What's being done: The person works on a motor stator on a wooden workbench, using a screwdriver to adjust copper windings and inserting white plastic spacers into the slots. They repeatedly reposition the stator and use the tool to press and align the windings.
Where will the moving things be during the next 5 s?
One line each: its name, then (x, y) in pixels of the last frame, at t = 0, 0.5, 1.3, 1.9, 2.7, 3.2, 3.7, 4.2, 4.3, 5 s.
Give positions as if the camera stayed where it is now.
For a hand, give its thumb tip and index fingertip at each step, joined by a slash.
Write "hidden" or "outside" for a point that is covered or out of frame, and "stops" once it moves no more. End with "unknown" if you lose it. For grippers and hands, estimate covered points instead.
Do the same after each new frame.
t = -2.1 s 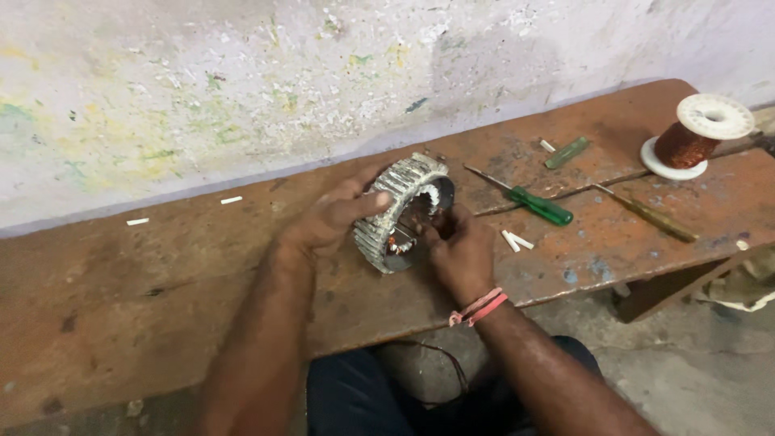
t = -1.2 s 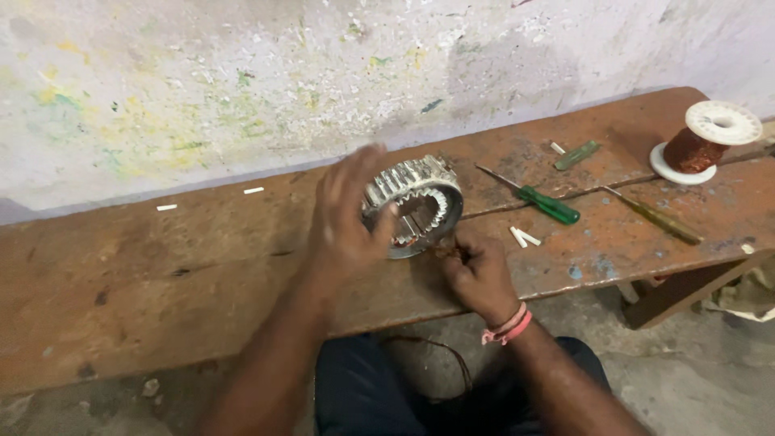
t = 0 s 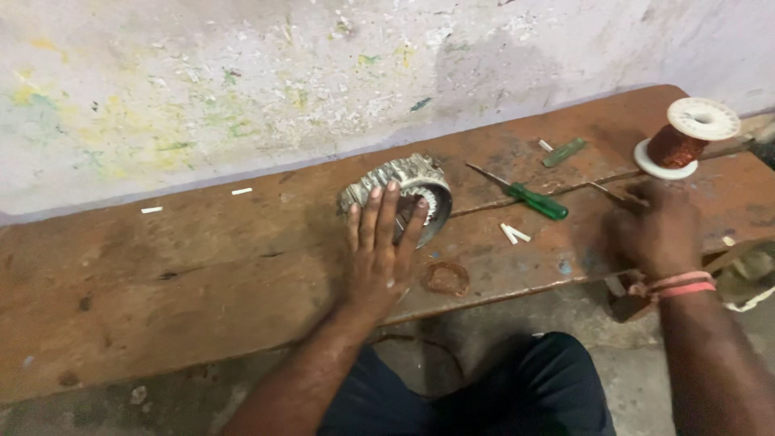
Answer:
yellow-handled screwdriver: (630, 203) (499, 242) (475, 237) (472, 231) (473, 229) (475, 231) (467, 241) (466, 237) (466, 241) (478, 233)
left hand: (409, 240)/(420, 203) (412, 238)/(421, 201) (418, 236)/(419, 200) (413, 238)/(418, 201) (411, 238)/(415, 209) (410, 239)/(414, 215) (426, 238)/(408, 217) (411, 232)/(404, 216) (411, 227)/(404, 217) (409, 218)/(405, 221)
right hand: (617, 208)/(628, 190) (505, 250)/(493, 234) (465, 245)/(460, 229) (466, 237)/(462, 227) (475, 237)/(464, 225) (468, 237)/(464, 228) (454, 242)/(454, 229) (457, 240)/(456, 229) (459, 241)/(457, 229) (485, 222)/(484, 212)

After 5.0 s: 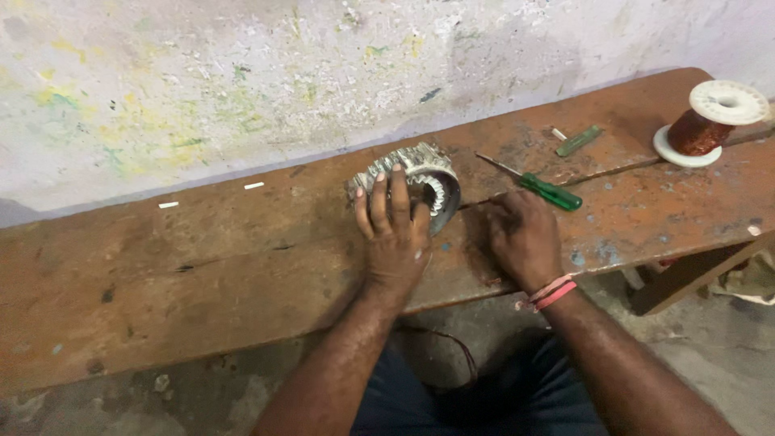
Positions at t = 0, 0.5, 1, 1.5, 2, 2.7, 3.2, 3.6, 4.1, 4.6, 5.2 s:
small copper wire coil: (483, 262) (483, 262) (483, 262) (483, 262) (483, 262) (483, 262) (453, 243) (465, 259) (456, 278) (493, 363) (494, 357)
left hand: (419, 207)/(415, 210) (430, 216)/(420, 214) (423, 225)/(425, 206) (412, 224)/(414, 192) (417, 228)/(418, 190) (383, 201)/(352, 169) (374, 176)/(370, 172) (377, 183)/(374, 180) (391, 200)/(379, 184) (386, 205)/(378, 177) (362, 195)/(378, 179)
right hand: (497, 211)/(496, 201) (441, 231)/(435, 211) (435, 223)/(431, 211) (445, 260)/(436, 230) (434, 267)/(413, 220) (476, 254)/(475, 234) (463, 232)/(464, 235) (479, 241)/(476, 237) (462, 285)/(461, 279) (502, 358)/(501, 359) (446, 273)/(462, 247)

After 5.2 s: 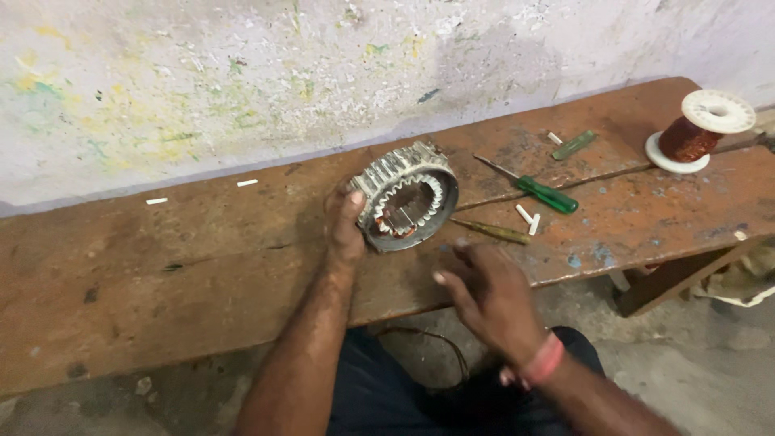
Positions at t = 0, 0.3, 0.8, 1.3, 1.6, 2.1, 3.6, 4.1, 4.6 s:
yellow-handled screwdriver: (493, 230) (493, 230) (493, 230) (493, 230) (493, 230) (493, 230) (455, 250) stops
left hand: (357, 196)/(374, 179) (355, 196)/(372, 177) (359, 200)/(374, 171) (360, 200)/(375, 175) (359, 201)/(374, 174) (376, 208)/(378, 176) (373, 217)/(389, 196) stops
right hand: (443, 275)/(459, 249) (431, 275)/(433, 280) (479, 393)/(469, 386) (500, 398)/(480, 374) (457, 420)/(446, 398) (487, 239)/(494, 210) (444, 253)/(444, 237) (449, 255)/(445, 237) (448, 256)/(448, 244)

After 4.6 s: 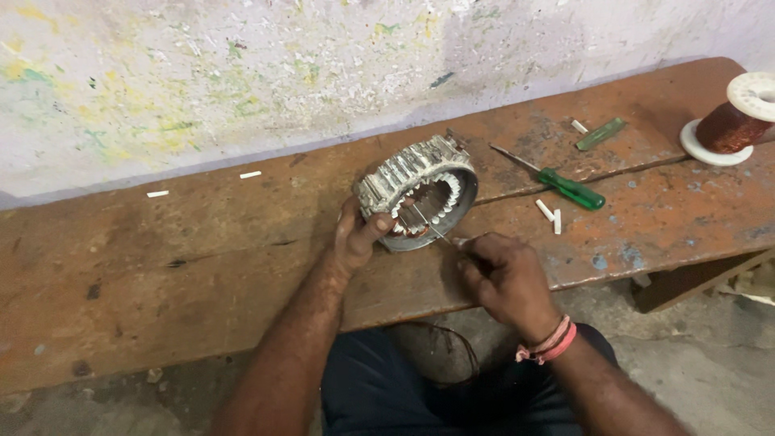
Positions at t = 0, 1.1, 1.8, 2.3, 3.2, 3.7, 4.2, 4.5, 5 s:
left hand: (386, 221)/(400, 192) (428, 233)/(362, 175) (425, 235)/(414, 191) (421, 223)/(400, 191) (418, 234)/(350, 175) (415, 233)/(366, 184) stops
right hand: (465, 265)/(464, 251) (463, 271)/(464, 257) (462, 270)/(463, 253) (462, 272)/(466, 258) (461, 269)/(464, 257) (461, 263)/(465, 248) (461, 274)/(454, 250) (457, 267)/(449, 241) (455, 266)/(459, 254)

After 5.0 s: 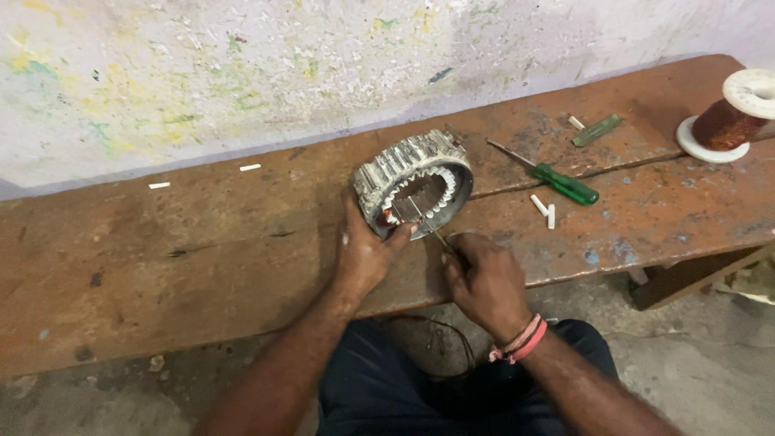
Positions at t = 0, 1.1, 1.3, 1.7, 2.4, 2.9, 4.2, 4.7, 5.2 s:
yellow-handled screwdriver: (452, 251) (451, 250) (451, 249) (448, 245) (487, 196) (485, 188) (487, 192) (509, 185) (503, 184)
white plastic spacer: hidden hidden hidden (408, 197) (408, 197) hidden (305, 124) (468, 225) (464, 224)
left hand: (411, 225)/(365, 178) (410, 224)/(362, 176) (409, 224)/(363, 176) (411, 226)/(363, 175) (322, 179)/(329, 173) (382, 177)/(393, 180) (306, 144)/(305, 134) (472, 270)/(453, 249) (421, 218)/(338, 187)
right hand: (448, 259)/(452, 247) (449, 257)/(454, 252) (448, 258)/(452, 247) (445, 252)/(448, 244) (483, 194)/(485, 179) (479, 193)/(482, 179) (481, 199)/(486, 190) (502, 188)/(502, 179) (498, 190)/(500, 179)

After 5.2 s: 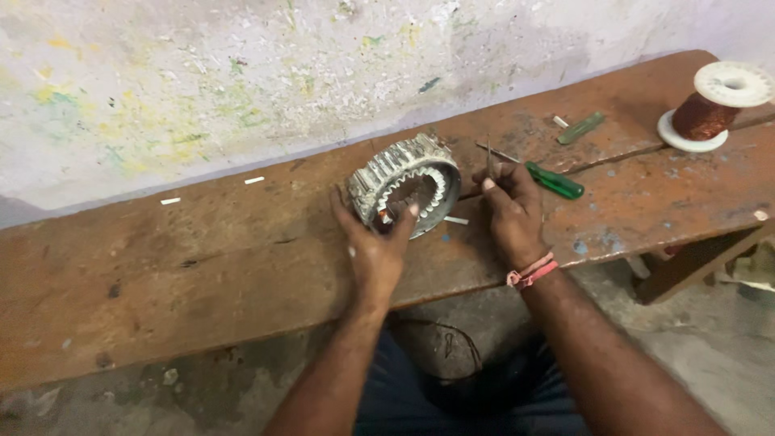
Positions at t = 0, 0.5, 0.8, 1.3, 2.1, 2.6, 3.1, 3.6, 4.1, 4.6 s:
yellow-handled screwdriver: (492, 177) (488, 178) (476, 208) (424, 242) (425, 239) (428, 240) (426, 242) (420, 248) (423, 246) (422, 242)
left hand: (415, 212)/(338, 187) (404, 221)/(358, 188) (401, 222)/(360, 190) (394, 222)/(359, 189) (394, 221)/(357, 192) (394, 221)/(360, 192) (392, 222)/(360, 192) (394, 223)/(363, 193) stops
right hand: (487, 183)/(488, 173) (484, 185)/(485, 175) (470, 211)/(477, 195) (429, 251)/(426, 242) (429, 247)/(428, 241) (428, 246)/(427, 242) (427, 248)/(428, 244) (425, 252)/(421, 245) (428, 252)/(425, 237) (426, 252)/(425, 238)

